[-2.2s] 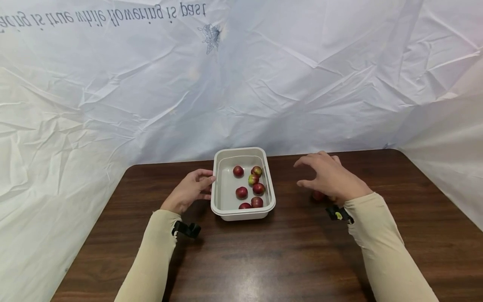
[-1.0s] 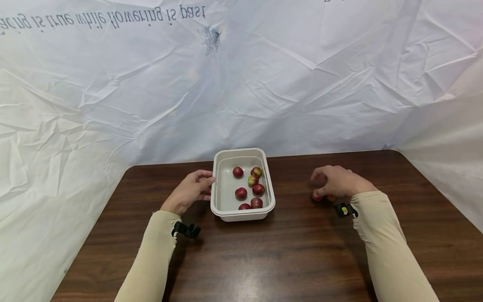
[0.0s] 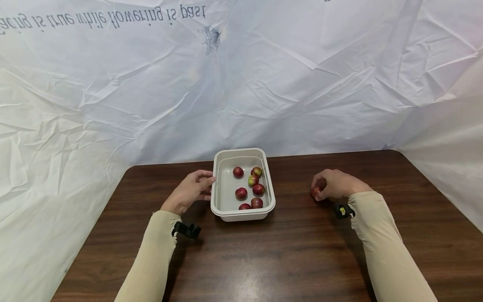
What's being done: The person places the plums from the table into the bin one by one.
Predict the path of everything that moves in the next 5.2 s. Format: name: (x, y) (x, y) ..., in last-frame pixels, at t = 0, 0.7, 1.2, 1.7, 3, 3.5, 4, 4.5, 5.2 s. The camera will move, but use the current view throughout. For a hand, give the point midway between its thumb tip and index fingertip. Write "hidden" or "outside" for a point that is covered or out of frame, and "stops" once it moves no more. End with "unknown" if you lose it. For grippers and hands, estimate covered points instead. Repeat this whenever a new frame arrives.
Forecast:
dark red plum: (316, 192) (314, 181) (311, 175) (303, 172) (276, 176) (264, 182) (259, 187) (228, 190) (228, 190)
right hand: (316, 196) (312, 184) (309, 179) (302, 176) (274, 178) (262, 185) (257, 190) (260, 187) (274, 177)

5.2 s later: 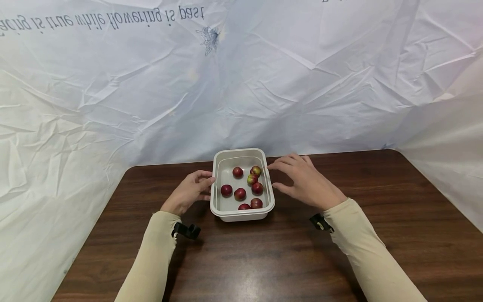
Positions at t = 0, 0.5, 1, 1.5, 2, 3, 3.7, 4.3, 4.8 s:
red and yellow plum: (329, 196) (329, 196) (329, 196) (329, 196) (329, 196) (328, 196) (326, 185) (320, 177) (314, 171)
right hand: (273, 177) (286, 175) (297, 177) (309, 180) (319, 186) (330, 199) (327, 190) (318, 181) (312, 176)

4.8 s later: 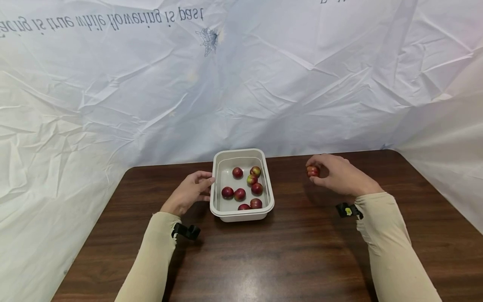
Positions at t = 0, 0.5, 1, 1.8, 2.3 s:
red and yellow plum: (313, 171) (303, 170) (291, 169) (273, 175) (263, 181)
right hand: (311, 177) (302, 174) (290, 172) (270, 176) (262, 184)

